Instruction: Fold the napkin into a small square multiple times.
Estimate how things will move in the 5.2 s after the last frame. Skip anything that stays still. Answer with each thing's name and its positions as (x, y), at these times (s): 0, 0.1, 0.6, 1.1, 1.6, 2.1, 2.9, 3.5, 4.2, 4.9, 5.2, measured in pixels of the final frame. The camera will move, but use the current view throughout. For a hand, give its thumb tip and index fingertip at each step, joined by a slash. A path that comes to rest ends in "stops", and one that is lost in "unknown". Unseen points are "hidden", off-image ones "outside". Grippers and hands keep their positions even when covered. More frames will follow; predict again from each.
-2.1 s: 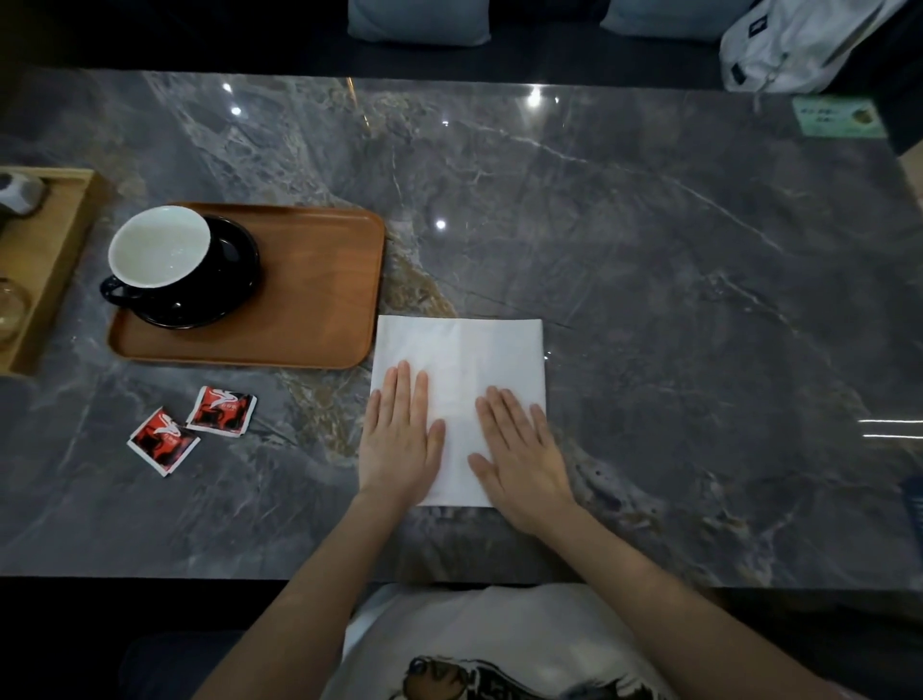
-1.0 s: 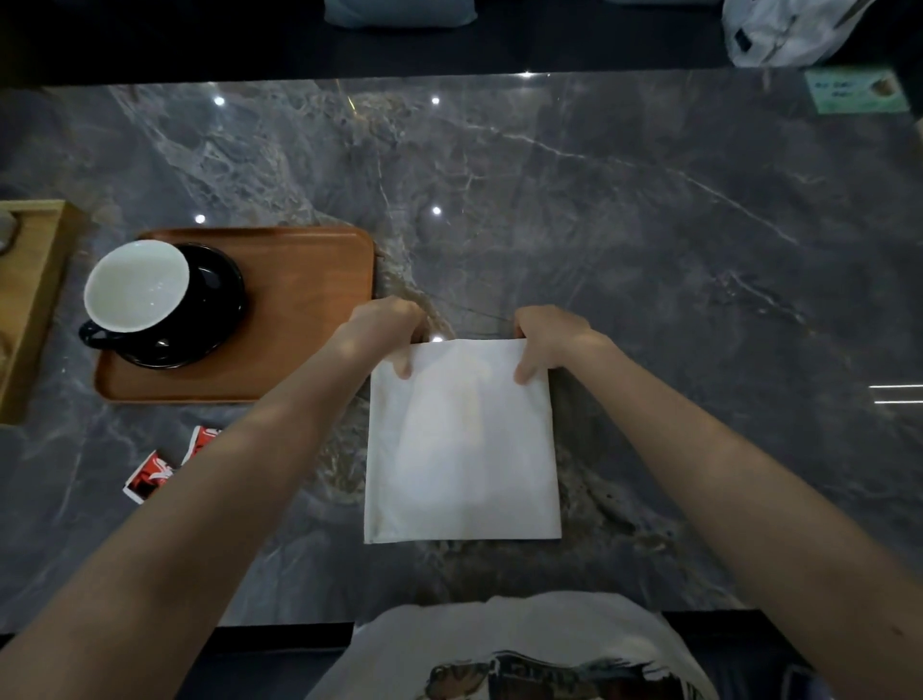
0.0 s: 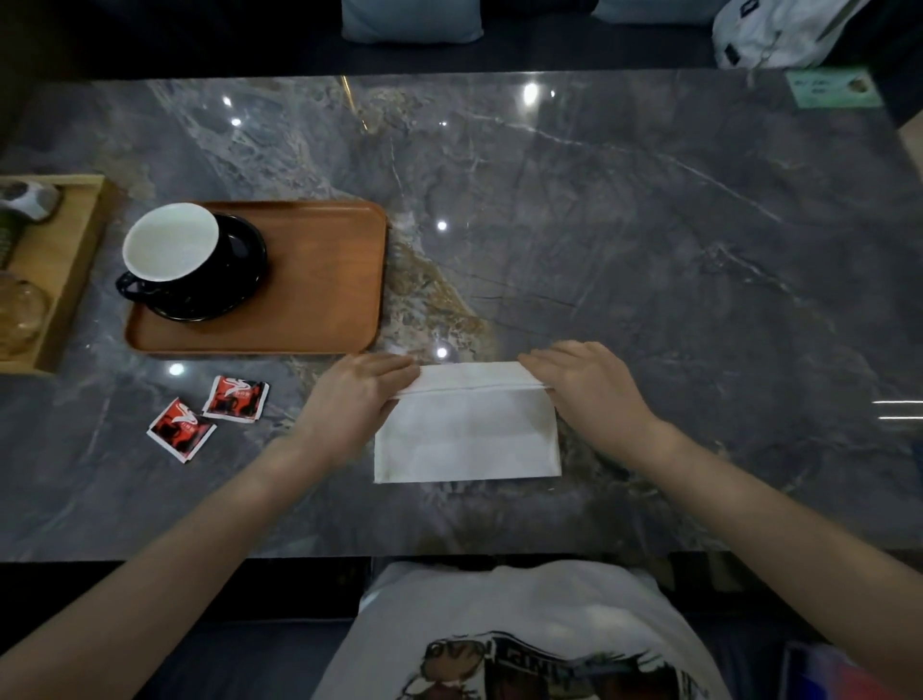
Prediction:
left hand: (389, 408)/(411, 375) (383, 436)/(409, 397) (385, 460)/(405, 436) (408, 465)/(402, 444) (398, 468)/(392, 462) (374, 480)/(384, 473) (447, 423)/(433, 374) (427, 427)/(408, 378) (482, 440)/(461, 387) (487, 447)/(463, 391) (488, 448)/(463, 391)
right hand: (550, 383)/(525, 356) (561, 409)/(535, 378) (562, 451)/(533, 421) (543, 455)/(526, 440) (537, 458)/(530, 465) (535, 464)/(527, 468) (481, 416)/(506, 369) (477, 444)/(496, 387) (530, 414)/(538, 374) (553, 406)/(542, 385) (551, 395)/(550, 393)

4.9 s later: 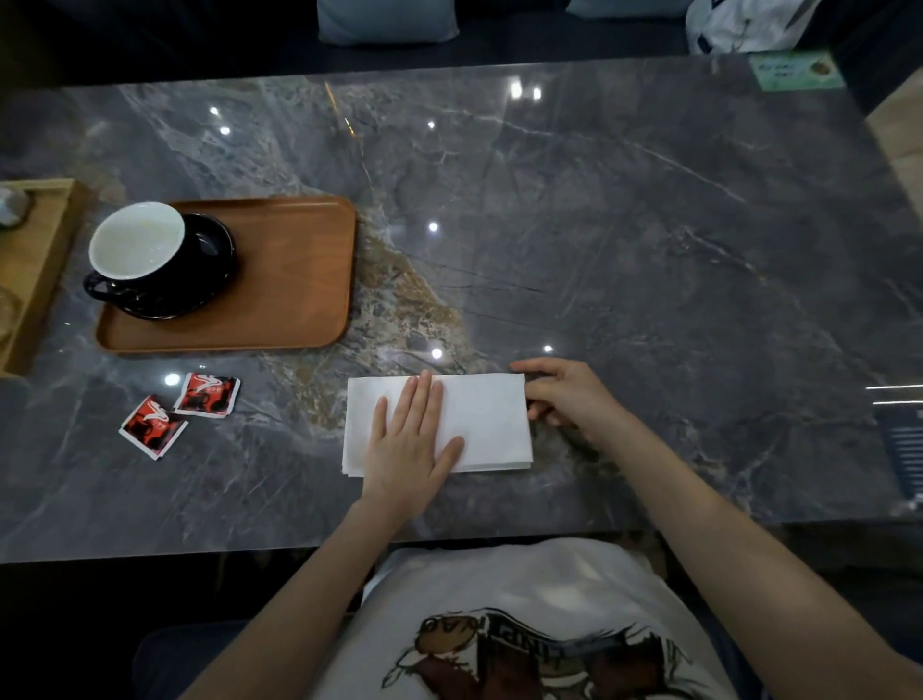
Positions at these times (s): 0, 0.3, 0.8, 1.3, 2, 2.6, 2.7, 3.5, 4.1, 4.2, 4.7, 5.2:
white paper napkin: (443, 423) (444, 423) (444, 423) (444, 422) (441, 422) (420, 420) (418, 420) (390, 417) stops
left hand: (458, 434)/(433, 379) (458, 435)/(432, 380) (456, 436)/(432, 379) (457, 436)/(431, 380) (459, 429)/(419, 376) (435, 441)/(427, 378) (431, 418)/(423, 375) (387, 440)/(343, 409) (364, 442)/(354, 452) (359, 439)/(345, 447) (350, 427)/(351, 444) (352, 427)/(343, 439)
right hand: (522, 391)/(511, 371) (520, 381)/(519, 379) (513, 366)/(517, 375) (510, 380)/(517, 376) (509, 381)/(511, 380) (452, 371)/(440, 376) (443, 366)/(437, 378) (352, 379)/(380, 384) (358, 381)/(386, 385) (357, 378)/(385, 385) (365, 369)/(385, 377) (377, 362)/(383, 358)

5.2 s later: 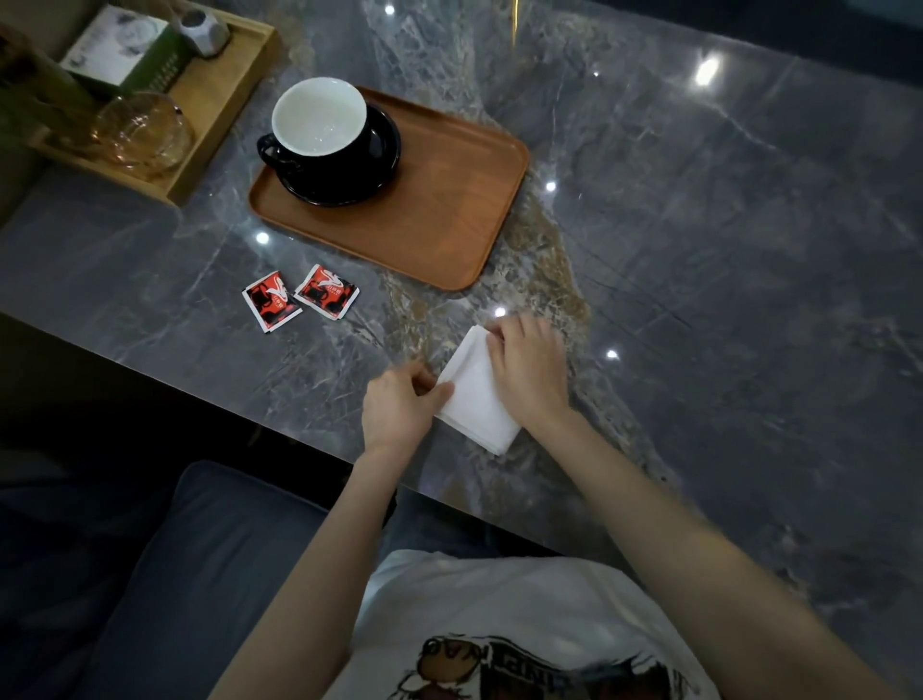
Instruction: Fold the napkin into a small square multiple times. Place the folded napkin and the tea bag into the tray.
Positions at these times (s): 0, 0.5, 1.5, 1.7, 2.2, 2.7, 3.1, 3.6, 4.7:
white paper napkin: (485, 390) (484, 386) (465, 354) (444, 288) (464, 175) (474, 181) (467, 171) stops
left hand: (448, 382)/(434, 389) (447, 379)/(432, 377) (434, 360)/(442, 350) (419, 290)/(433, 272) (436, 137)/(435, 143) (447, 147)/(435, 148) (444, 130)/(451, 106) (434, 184)/(454, 150) (269, 296)/(282, 265)
right hand: (496, 330)/(499, 327) (474, 381)/(524, 336) (474, 330)/(489, 313) (457, 258)/(469, 247) (494, 148)/(500, 155) (508, 146)/(517, 165) (488, 151)/(502, 152) (461, 191)/(480, 172) (326, 307)/(341, 276)

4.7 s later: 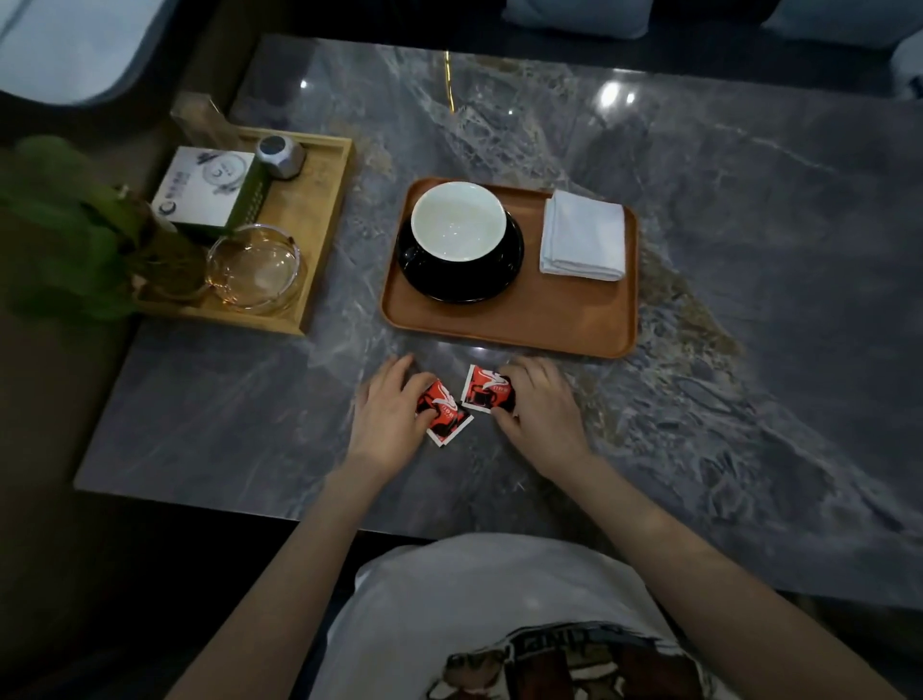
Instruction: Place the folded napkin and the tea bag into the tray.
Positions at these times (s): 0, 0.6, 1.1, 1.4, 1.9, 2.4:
red and black tea bag: (441, 413) (455, 419) (572, 312) (591, 305) (587, 322) (590, 328)
red and black tea bag: (489, 390) (513, 391) (603, 319) (588, 340) (585, 345) (584, 349)
left hand: (432, 406)/(431, 371) (439, 402)/(446, 386) (556, 315)/(563, 297) (574, 304)/(579, 291) (574, 323)/(568, 307) (578, 327)/(579, 302)
right hand: (497, 404)/(501, 369) (520, 391)/(516, 380) (599, 314)/(607, 296) (596, 322)/(599, 306) (600, 321)/(594, 307) (603, 328)/(599, 307)

